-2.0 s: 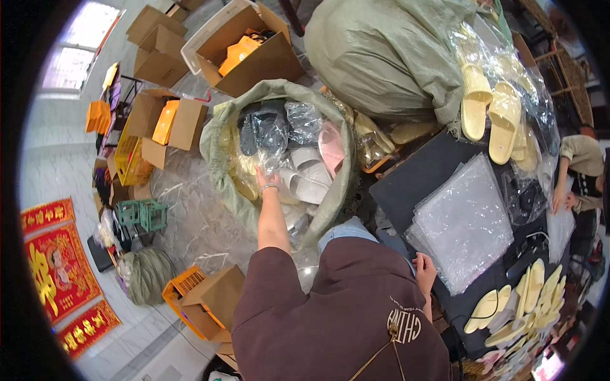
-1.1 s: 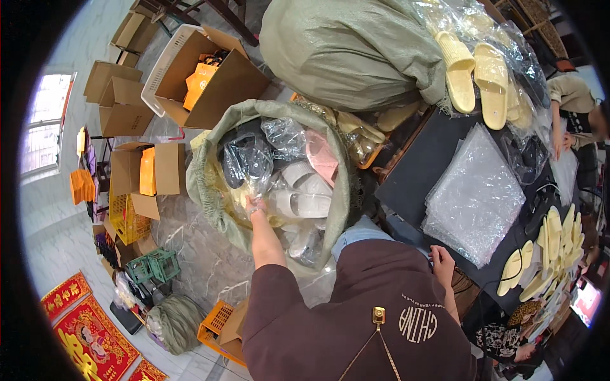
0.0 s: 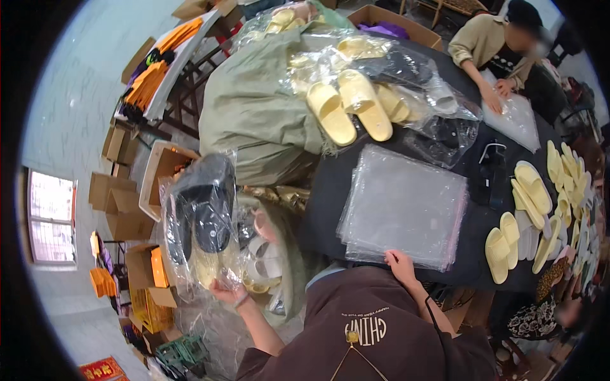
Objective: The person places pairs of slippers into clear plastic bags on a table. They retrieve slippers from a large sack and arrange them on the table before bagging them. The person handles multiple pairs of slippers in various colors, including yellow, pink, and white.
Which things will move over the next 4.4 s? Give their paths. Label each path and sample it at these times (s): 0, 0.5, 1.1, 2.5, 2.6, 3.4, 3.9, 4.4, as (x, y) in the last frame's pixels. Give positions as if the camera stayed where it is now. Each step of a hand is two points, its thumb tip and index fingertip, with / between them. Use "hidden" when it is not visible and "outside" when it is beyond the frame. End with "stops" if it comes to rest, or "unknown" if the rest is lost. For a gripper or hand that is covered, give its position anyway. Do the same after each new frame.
bagged black and yellow slippers: (202, 219) (285, 72) (332, 72) (296, 90) stops
bagged white slippers: (267, 259) hidden hidden (277, 257) (275, 257) (251, 275) (222, 208) (334, 47)
left hand: (211, 279)/(212, 269) (264, 127)/(268, 122) (317, 99)/(327, 110) (276, 268)/(286, 270) (275, 269)/(287, 269) (248, 287)/(248, 284) (219, 245)/(218, 230) (320, 69)/(319, 63)
right hand: (389, 254)/(387, 254) (405, 255)/(402, 255) (410, 273)/(408, 271) (370, 264)/(369, 263) (371, 265)/(370, 264) (374, 271)/(372, 270) (368, 268)/(367, 266) (397, 270)/(396, 267)

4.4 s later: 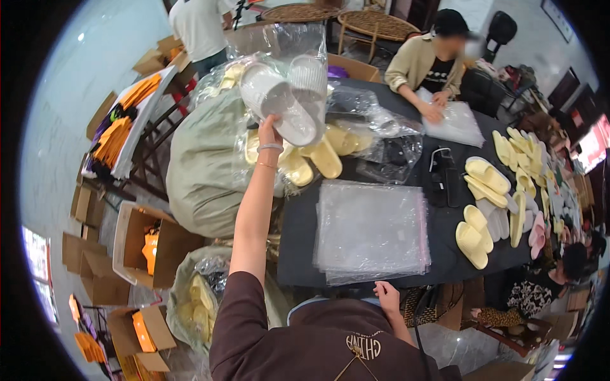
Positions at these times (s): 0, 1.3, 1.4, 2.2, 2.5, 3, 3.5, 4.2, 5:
bagged white slippers: (288, 95) (285, 112) (289, 113) (288, 124) stops
pair of pink slippers: (249, 273) (249, 273) (249, 273) (249, 273) (249, 273) (249, 273) (244, 273) (232, 273) (388, 234)
left hand: (277, 117)/(276, 112) (259, 125)/(266, 129) (262, 124)/(271, 127) (249, 134)/(252, 139) (238, 210)/(238, 208) (265, 297)/(260, 301) (245, 266)/(234, 261) (291, 249)/(286, 238) (344, 227)/(347, 223)
right hand: (379, 285)/(377, 284) (365, 281)/(363, 280) (367, 282)/(365, 280) (367, 279)/(365, 278) (367, 283)/(365, 282) (356, 292)/(355, 291) (354, 295)/(355, 293) (327, 275)/(326, 269) (381, 265)/(377, 253)

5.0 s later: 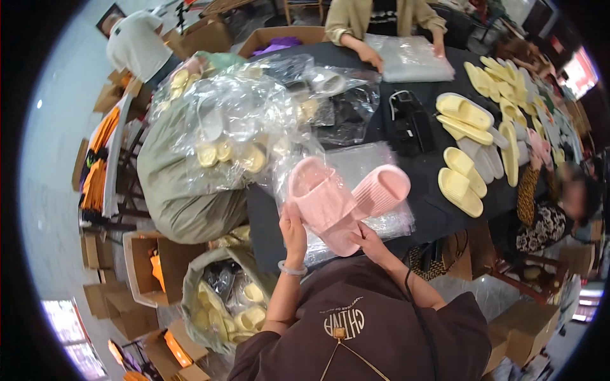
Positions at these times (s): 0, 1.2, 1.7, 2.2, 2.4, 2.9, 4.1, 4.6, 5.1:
pair of pink slippers: (343, 202) (311, 195) (394, 159) (388, 165) stops
single clear plastic bag: (291, 162) (233, 215) (234, 215) (289, 202) (312, 196) (320, 203) (318, 200) (323, 199) (324, 200)
left hand: (292, 206)/(297, 200) (241, 252)/(248, 242) (230, 249)/(230, 239) (274, 237)/(281, 227) (321, 239)/(330, 233) (288, 220)/(291, 225) (278, 252)/(281, 251) (283, 258)/(273, 255) (273, 189)/(273, 193)
right hand: (349, 235)/(345, 222) (336, 212)/(341, 204) (406, 184)/(407, 184) (366, 215)/(380, 195) (352, 209)/(356, 195) (363, 188)/(360, 180) (369, 206)/(373, 202) (383, 195)/(383, 186) (364, 161)/(364, 163)

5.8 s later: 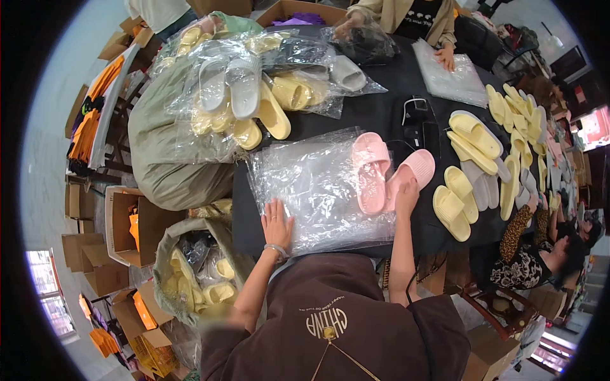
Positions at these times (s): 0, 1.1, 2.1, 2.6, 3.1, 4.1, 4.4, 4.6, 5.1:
pair of pink slippers: (389, 173) (392, 161) (336, 186) (363, 177) (374, 179) (361, 168) (360, 167) (360, 168) (311, 196)
single clear plastic bag: (315, 192) (312, 189) (300, 194) (309, 194) (309, 194) (308, 195) (308, 196) (308, 197) (312, 193)
right hand: (404, 183)/(410, 177) (392, 162)/(398, 159) (341, 187)/(344, 182) (364, 172)/(375, 167) (374, 173)/(382, 171) (361, 163)/(369, 159) (360, 162)/(370, 158) (360, 163)/(369, 158) (317, 201)/(320, 196)

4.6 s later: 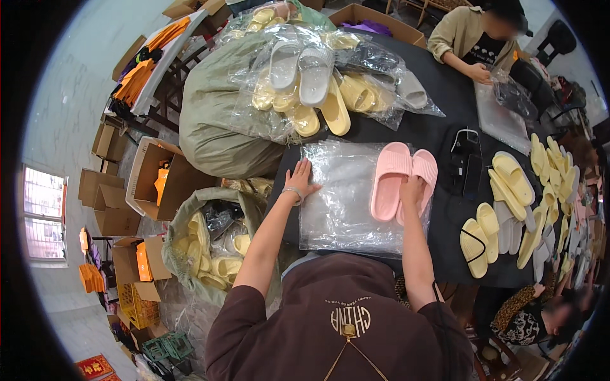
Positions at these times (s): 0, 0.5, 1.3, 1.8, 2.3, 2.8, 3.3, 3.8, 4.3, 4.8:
pair of pink slippers: (403, 181) (353, 195) (424, 265) (507, 268) (510, 237) stops
left hand: (318, 189)/(308, 161) (316, 238)/(314, 197) (317, 239)/(311, 195) (318, 236)/(312, 194) (315, 202)/(297, 180) (309, 175)/(308, 175) (316, 178)/(314, 177) (325, 184)/(315, 176) (320, 191)/(312, 186) (318, 190)/(312, 183)
right hand: (405, 176)/(414, 174) (357, 201)/(361, 197) (425, 270)/(426, 261) (510, 277)/(511, 272) (436, 282)/(435, 284) (419, 212)/(429, 203) (417, 213)/(434, 208) (414, 213)/(432, 208) stops

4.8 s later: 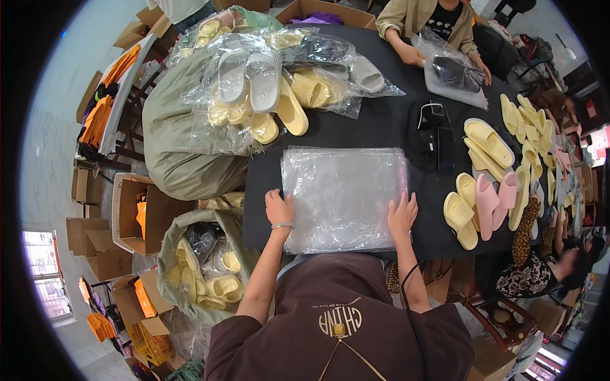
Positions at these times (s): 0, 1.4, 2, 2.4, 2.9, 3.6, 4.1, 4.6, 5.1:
stack of clear plastic bags: (345, 200) (344, 202) (342, 200) (340, 191) stops
left hand: (289, 195)/(281, 190) (339, 167)/(327, 156) (334, 170)/(327, 160) (332, 158)/(328, 145) (326, 183)/(325, 174) (317, 219)/(310, 208) (322, 218)/(316, 207) (246, 289)/(239, 285) (269, 310)/(254, 294)
right hand: (393, 203)/(406, 192) (370, 247)/(368, 257) (371, 242)/(366, 253) (356, 240)/(356, 247) (366, 224)/(367, 221) (350, 226)/(356, 227) (333, 210)/(334, 206) stops

